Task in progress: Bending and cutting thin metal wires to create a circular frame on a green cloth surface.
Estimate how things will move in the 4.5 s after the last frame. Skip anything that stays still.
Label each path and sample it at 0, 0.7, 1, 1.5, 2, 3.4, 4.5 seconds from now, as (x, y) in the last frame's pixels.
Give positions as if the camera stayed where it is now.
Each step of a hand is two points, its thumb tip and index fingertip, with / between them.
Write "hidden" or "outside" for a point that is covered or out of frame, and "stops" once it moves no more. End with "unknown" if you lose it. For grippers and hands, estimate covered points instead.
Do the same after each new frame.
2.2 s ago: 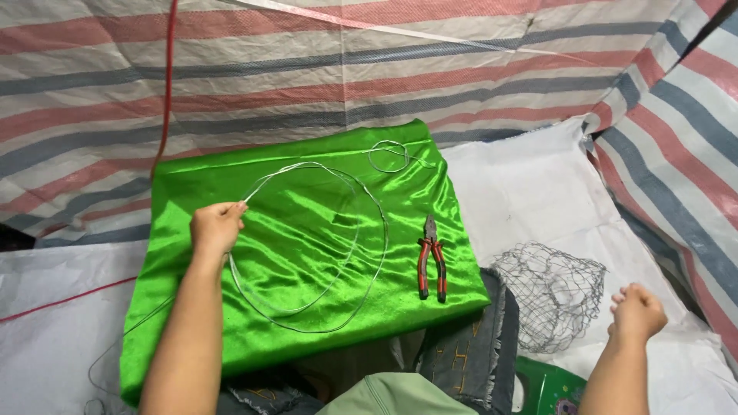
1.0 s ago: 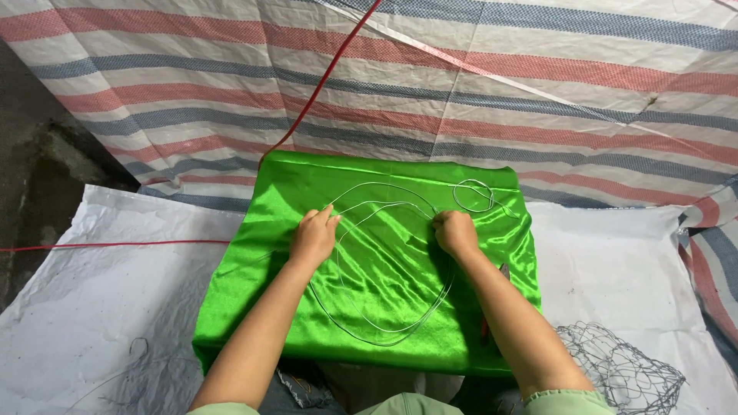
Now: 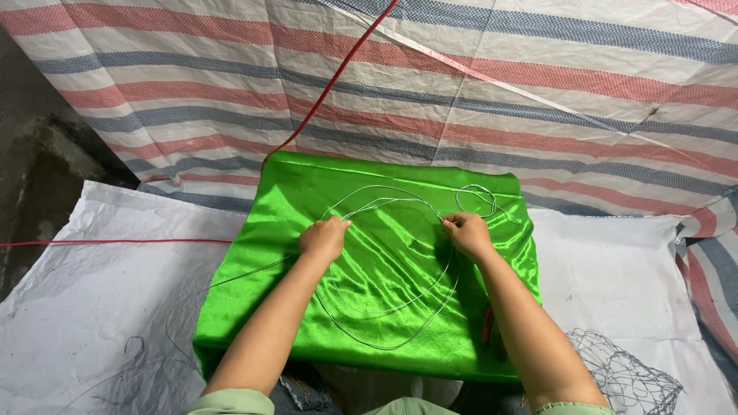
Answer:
thin silver wire loop: (390, 258) (389, 252) (386, 256) (385, 261) (385, 262) (364, 306) (370, 318)
left hand: (342, 221)/(336, 229) (333, 215)/(326, 217) (333, 218)/(328, 221) (340, 224)/(328, 227) (339, 224)/(328, 228) (359, 220)/(351, 231) (365, 225)/(378, 210)
right hand: (445, 224)/(441, 223) (449, 223)/(441, 222) (440, 225)/(439, 222) (435, 228)/(435, 227) (434, 230)/(434, 231) (422, 218)/(413, 231) (412, 237)/(414, 227)

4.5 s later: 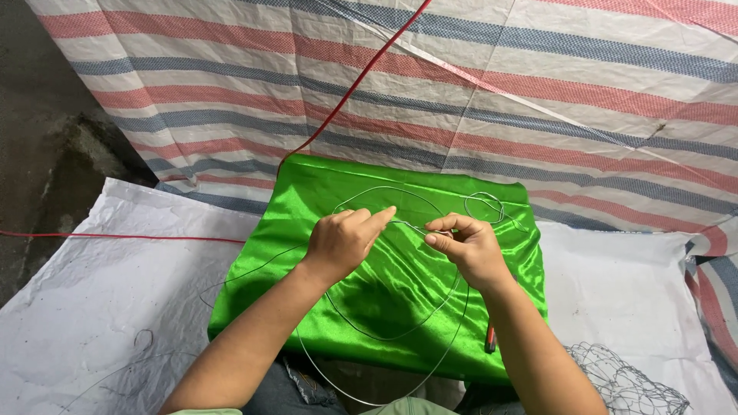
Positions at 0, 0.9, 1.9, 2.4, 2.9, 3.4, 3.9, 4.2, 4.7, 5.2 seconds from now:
thin silver wire loop: (383, 312) (380, 304) (393, 293) (396, 262) (393, 264) (390, 256) (406, 196) (467, 225) (461, 252) (456, 245)
red-handled pliers: (491, 334) (491, 334) (491, 334) (491, 334) (491, 334) (491, 334) (491, 334) (491, 334) (492, 303) (521, 346)
left hand: (380, 223)/(393, 209) (391, 223)/(394, 223) (389, 204)/(387, 213) (349, 224)/(344, 213) (339, 233)/(338, 217) (336, 220)/(337, 218) (344, 216)/(351, 228) (346, 225)/(351, 222) (386, 244)/(387, 237) (386, 234)/(391, 237)
right hand: (426, 237)/(428, 227) (424, 241)/(423, 224) (432, 206)/(431, 200) (429, 199)/(424, 196) (422, 207)/(418, 204) (423, 202)/(418, 199) (458, 175)/(451, 170) (501, 270)/(511, 238) (487, 317)/(509, 291) (513, 368)/(494, 329)

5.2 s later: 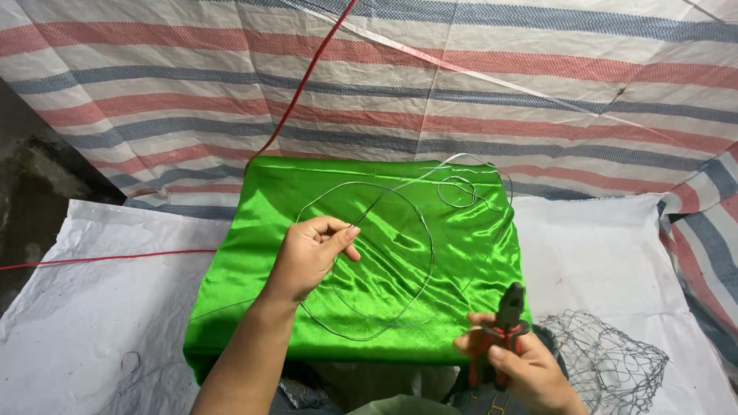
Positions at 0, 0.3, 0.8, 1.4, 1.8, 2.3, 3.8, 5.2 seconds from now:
thin silver wire loop: (427, 236) (415, 262) (420, 268) (421, 266) (422, 276) (423, 276) (414, 285) (371, 238)
red-handled pliers: (502, 331) (426, 292) (398, 270) (394, 254) (390, 242) (390, 247) (474, 240) (492, 246)
long thin wire strand: hidden hidden hidden hidden hidden hidden (236, 290) (72, 324)
left hand: (353, 233)/(359, 235) (365, 235)/(366, 239) (371, 237)/(368, 239) (370, 236)/(366, 237) (372, 242)/(370, 241) (372, 240)/(370, 241) (354, 249)/(358, 239) (125, 276)/(121, 277)
right hand: (495, 353)/(474, 317) (418, 304)/(408, 283) (393, 283)/(387, 272) (389, 264)/(392, 252) (387, 262)/(392, 255) (382, 265)/(390, 267) (482, 229)/(487, 222) (410, 197)/(406, 199)

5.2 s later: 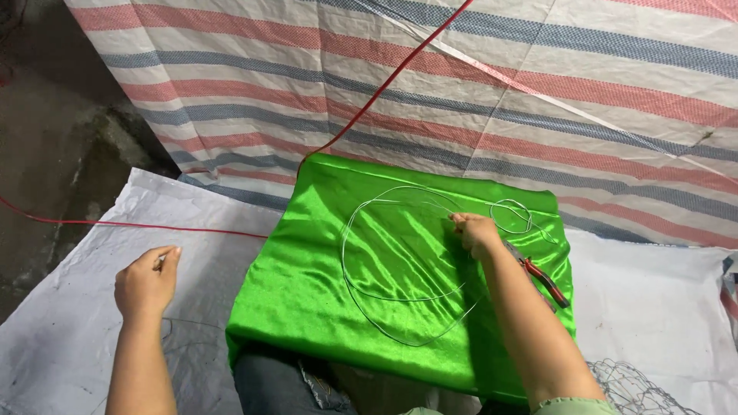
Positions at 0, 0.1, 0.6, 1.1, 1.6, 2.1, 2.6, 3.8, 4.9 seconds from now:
thin silver wire loop: (409, 250) (410, 246) (421, 270) (422, 268) (415, 297) (411, 305) (417, 309) (412, 330) (420, 346)
long thin wire strand: (184, 325) (181, 328) (166, 362) stops
left hand: (175, 253)/(170, 253) (164, 259)/(160, 261) (185, 281)/(170, 267) (132, 277)/(90, 272) (386, 235)/(376, 196) (406, 242)/(416, 236) (399, 235)/(404, 228) (422, 256)/(426, 259) (419, 256)/(426, 259)
right hand: (456, 215)/(451, 217) (463, 214)/(455, 213) (457, 220)/(455, 221) (462, 222)/(459, 219) (441, 223)/(434, 222) (467, 226)/(460, 222) (456, 241)/(452, 234) (461, 244)/(461, 242) (460, 275)/(458, 255)

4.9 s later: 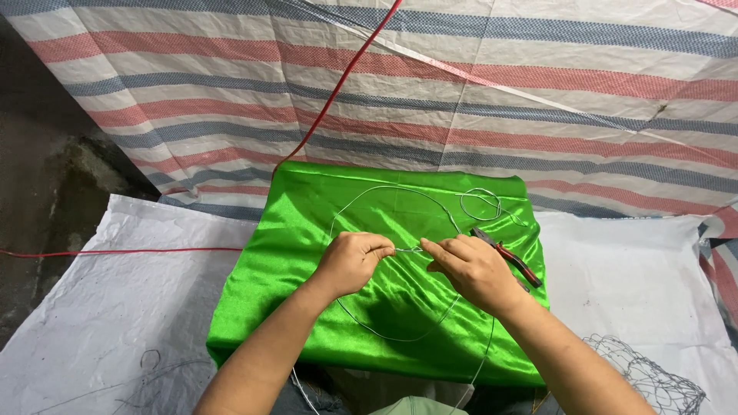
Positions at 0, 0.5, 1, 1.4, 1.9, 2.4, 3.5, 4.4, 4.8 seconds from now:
thin silver wire loop: (394, 334) (396, 342) (399, 342) (397, 344) (401, 340) (399, 343) (394, 327) (399, 348) (402, 349)
left hand: (388, 248)/(395, 250) (397, 257)/(402, 261) (418, 261)/(407, 267) (415, 263)/(409, 275) (411, 257)/(408, 262) (403, 264)/(402, 271) (376, 250)/(380, 251) (390, 261)/(392, 265) (384, 266)/(390, 284)
right hand: (427, 262)/(423, 243) (446, 242)/(437, 265) (434, 259)/(426, 260) (435, 240)/(433, 270) (436, 250)/(425, 246) (429, 255)/(422, 247) (449, 259)/(449, 246) (426, 278)/(415, 279) (429, 274)/(420, 266)

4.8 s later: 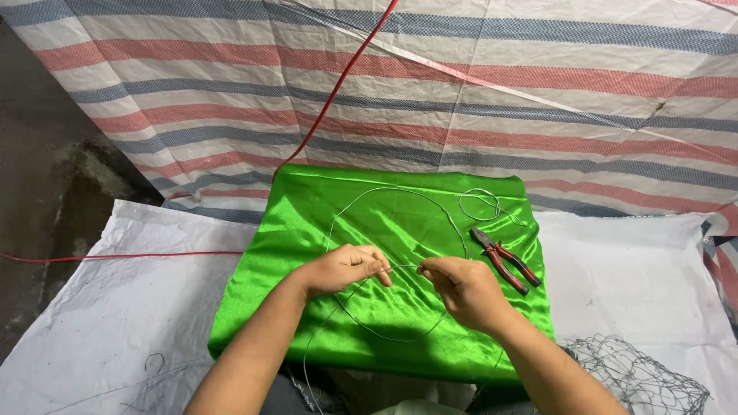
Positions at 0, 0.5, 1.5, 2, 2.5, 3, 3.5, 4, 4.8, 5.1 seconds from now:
thin silver wire loop: (401, 349) (411, 354) (415, 343) (418, 348) (421, 362) (403, 351) (403, 333) (415, 331) (403, 256) (401, 264)
left hand: (383, 266)/(389, 285) (404, 284)/(394, 297) (387, 265)/(394, 259) (389, 272)/(389, 280) (381, 294)/(392, 300) (390, 281)/(393, 285) (377, 254)/(375, 259) (377, 255)/(369, 260) (346, 248)/(336, 240) (348, 269)/(334, 258)
right hand: (428, 274)/(418, 266) (427, 277)/(415, 273) (432, 263)/(425, 257) (427, 267)/(416, 261) (403, 285)/(404, 284) (394, 269)/(394, 265) (436, 260)/(433, 259) (444, 252)/(440, 249) (447, 213)/(446, 218) (437, 207)/(437, 210)

